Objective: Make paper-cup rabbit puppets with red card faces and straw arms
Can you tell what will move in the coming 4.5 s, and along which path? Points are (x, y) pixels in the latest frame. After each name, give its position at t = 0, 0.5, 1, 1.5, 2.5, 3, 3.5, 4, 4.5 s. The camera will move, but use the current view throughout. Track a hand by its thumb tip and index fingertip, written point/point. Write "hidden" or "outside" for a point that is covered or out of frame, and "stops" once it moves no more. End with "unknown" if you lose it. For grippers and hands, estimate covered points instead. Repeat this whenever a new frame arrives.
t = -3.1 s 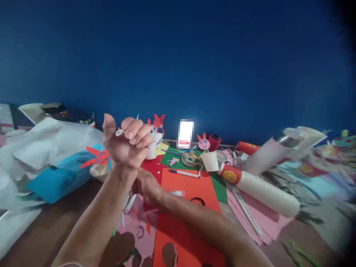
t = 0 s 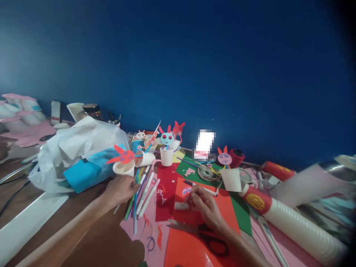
small red card face with pink eyes: (186, 193) (196, 179) (198, 175) (189, 177) (191, 177) (188, 180) (187, 182) (191, 178) (198, 174)
green straw: (135, 200) (137, 196) (140, 192) (142, 188) stops
blue straw: (133, 197) (145, 188) (157, 179) stops
right hand: (193, 193)/(192, 198) (201, 179)/(201, 186) (203, 176)/(203, 182) (194, 179)/(196, 185) (197, 179)/(197, 185) (193, 184)/(195, 190) (191, 185)/(193, 190) (196, 180)/(196, 185) (203, 177)/(203, 181)

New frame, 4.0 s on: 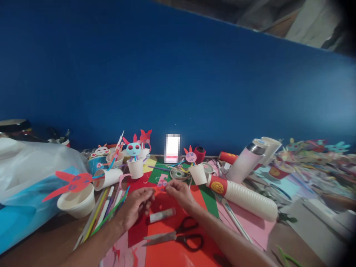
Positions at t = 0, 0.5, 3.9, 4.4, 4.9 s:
small red card face with pink eyes: (162, 185) (169, 179) (153, 204) (153, 207) (153, 211)
white glue stick: (162, 215) (163, 215) hidden hidden (139, 216)
left hand: (154, 191)/(152, 195) (163, 220)/(164, 215) unknown
right hand: (166, 186)/(168, 191) (174, 182)/(174, 185) (156, 203)/(162, 207) (182, 173)/(177, 173) (201, 166)/(198, 165)

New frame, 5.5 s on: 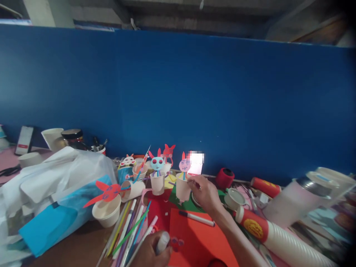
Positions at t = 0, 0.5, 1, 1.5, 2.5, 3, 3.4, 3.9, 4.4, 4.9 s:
small red card face with pink eyes: (177, 243) (178, 248) (179, 250) (179, 250) hidden hidden hidden (171, 259) (169, 254) (169, 256)
white glue stick: (162, 243) (164, 248) (164, 251) (165, 251) (147, 205) (142, 194) (143, 213) (156, 263) (154, 258) (155, 258)
cup puppet with pink rabbit face: (183, 186) (160, 201) (154, 199) (150, 197) (181, 209) (189, 211) (184, 211) (159, 186) (159, 183) (152, 181)
cup puppet with light blue rabbit face: (157, 182) (157, 182) (157, 182) (157, 182) (157, 182) (174, 178) (178, 179) stops
left hand: (173, 249)/(169, 254) (175, 256)/(165, 258) (172, 257)/(166, 260) (170, 258)/(165, 262) (147, 207)/(151, 205) (148, 196)/(146, 202) (146, 215)/(148, 213) outside (160, 262)/(151, 266) (157, 263)/outside
right hand: (191, 182)/(188, 182) (168, 196)/(165, 197) (161, 195)/(158, 197) (156, 195)/(157, 199) (192, 208)/(189, 209) (201, 209)/(197, 209) (194, 210)/(192, 212) (165, 182)/(164, 183) (171, 181)/(168, 174) (161, 176)/(158, 172)

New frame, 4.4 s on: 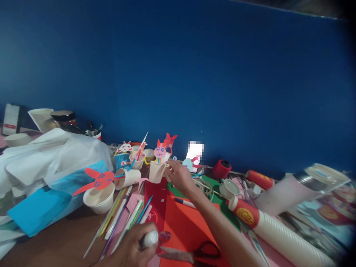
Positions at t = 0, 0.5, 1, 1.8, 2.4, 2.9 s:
small red card face with pink eyes: (164, 237) (164, 239) (163, 235) (156, 216) (144, 210) (145, 217)
white glue stick: (150, 240) (150, 240) (148, 237) (138, 221) (134, 219) (133, 223)
cup puppet with light blue rabbit face: (179, 165) (179, 165) (174, 174) (162, 186) (169, 200) (162, 207)
left hand: (155, 243)/(146, 247) (152, 244)/(145, 248) (155, 239)/(146, 245) (151, 221)/(150, 217) (145, 216)/(146, 206) (144, 221)/(149, 218)
right hand: (168, 170)/(166, 162) (158, 164)/(155, 160) (188, 168)/(186, 170) (183, 184)/(178, 184) (186, 191)/(181, 192) (182, 197)/(176, 198)

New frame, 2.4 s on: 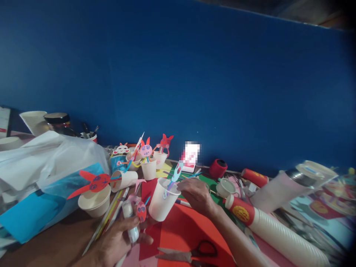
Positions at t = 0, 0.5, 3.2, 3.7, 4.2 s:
small red card face with pink eyes: (141, 211) (142, 218) (155, 218) (156, 208) (178, 204)
white glue stick: (130, 221) (130, 225) (136, 224) (137, 215) (162, 205)
cup puppet with light blue rabbit face: (164, 200) (157, 207) (165, 175) stops
left hand: (141, 217)/(142, 208) (141, 223)/(145, 219) (154, 222)/(148, 231) (154, 214)/(150, 219) (175, 207)/(172, 214)
right hand: (183, 191)/(177, 191) (178, 197)/(172, 198) (166, 181)/(172, 168) (173, 187)/(175, 175) (183, 206)/(184, 213)

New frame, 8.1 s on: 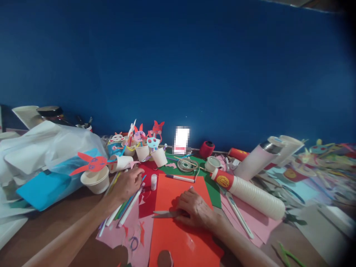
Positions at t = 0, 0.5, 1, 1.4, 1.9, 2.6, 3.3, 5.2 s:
white glue stick: (154, 182) (154, 182) (154, 182) (154, 182) (154, 178) (147, 166) (147, 169) (147, 169)
black-handled scissors: (179, 214) (182, 205) (184, 200) (185, 196) stops
left hand: (141, 175)/(146, 173) (146, 178)/(149, 177) (147, 171)/(149, 171) (147, 179)/(150, 178) (152, 181)/(154, 179) (148, 169)/(148, 166) (150, 171)/(149, 169) unknown
right hand: (177, 216)/(176, 211) (181, 207)/(181, 203) (182, 202)/(183, 200) (184, 197)/(185, 195) stops

